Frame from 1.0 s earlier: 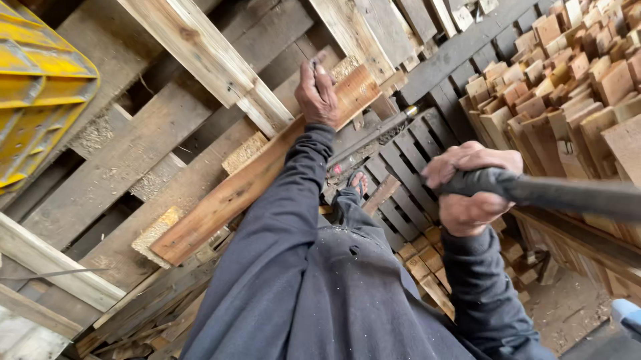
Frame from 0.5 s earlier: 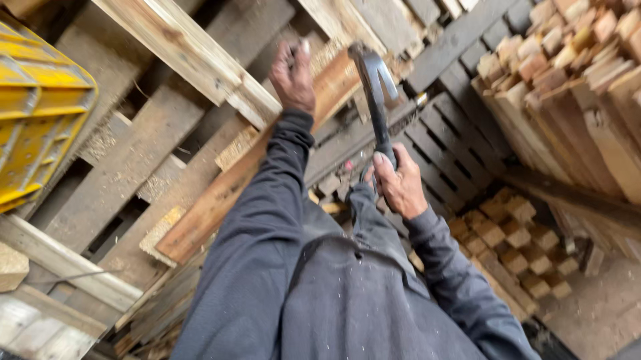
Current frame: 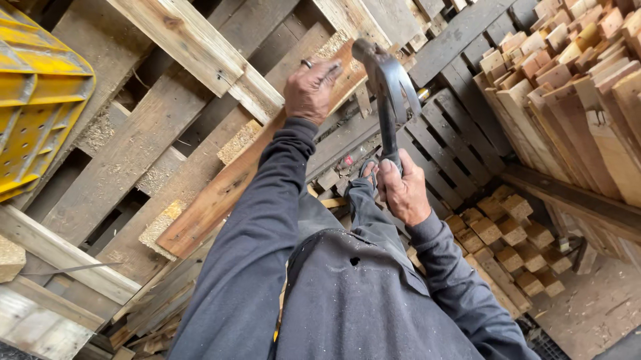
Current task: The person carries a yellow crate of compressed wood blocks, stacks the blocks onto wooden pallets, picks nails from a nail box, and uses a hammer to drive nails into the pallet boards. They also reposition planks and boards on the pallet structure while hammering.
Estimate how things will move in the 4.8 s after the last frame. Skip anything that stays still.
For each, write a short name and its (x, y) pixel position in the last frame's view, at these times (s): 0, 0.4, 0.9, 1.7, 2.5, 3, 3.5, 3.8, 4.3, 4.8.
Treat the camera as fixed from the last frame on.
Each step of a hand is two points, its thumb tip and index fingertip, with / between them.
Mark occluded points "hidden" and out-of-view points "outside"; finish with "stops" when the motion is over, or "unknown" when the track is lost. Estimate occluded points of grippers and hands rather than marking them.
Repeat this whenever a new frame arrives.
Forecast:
claw hammer with black grip: (387, 115) (526, 134) (565, 116) (382, 107) (310, 128) (320, 123) (329, 118) (323, 120) (215, 114) (148, 87)
long reddish-brown plank: (256, 158) (256, 158) (256, 158) (256, 158) (256, 158) (256, 158) (256, 158) (256, 158) (250, 129) (265, 121)
left hand: (342, 68)/(340, 62) (310, 56)/(312, 40) (285, 40)/(288, 33) (287, 34)/(284, 30) unknown
right hand: (384, 159)/(383, 167) (455, 175)/(433, 156) (501, 135)/(464, 107) (377, 144)/(380, 158) (322, 191)/(322, 193) (319, 176)/(322, 167) (331, 162)/(329, 166) (321, 154)/(328, 166) (228, 165)/(241, 150) (133, 120)/(129, 94)

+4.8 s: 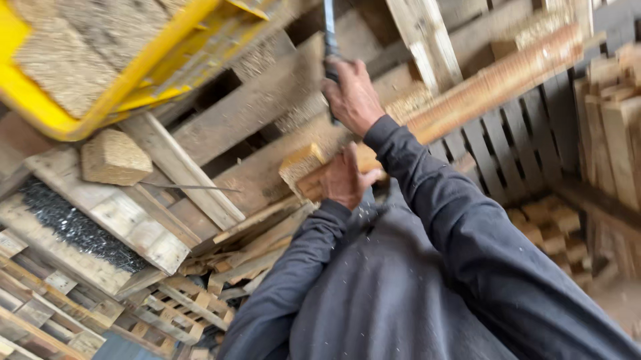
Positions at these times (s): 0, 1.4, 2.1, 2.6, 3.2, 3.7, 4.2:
claw hammer with black grip: (330, 42) (331, 59) (331, 59) (346, 47) (509, 154) (477, 155) (480, 149)
long reddish-brown plank: (446, 110) (448, 128) (450, 120) stops
left hand: (383, 171)/(352, 141) (428, 153)/(407, 125) (328, 125)/(336, 110) (330, 134)/(335, 129) (400, 141)/(403, 144) (447, 104)/(444, 97) (452, 104)/(449, 94)
right hand: (324, 78)/(329, 49) (409, 137)/(475, 108) (354, 93)/(368, 70) (335, 66)/(350, 56) (488, 201)/(488, 205) (469, 187)/(470, 192) (485, 188)/(482, 195)

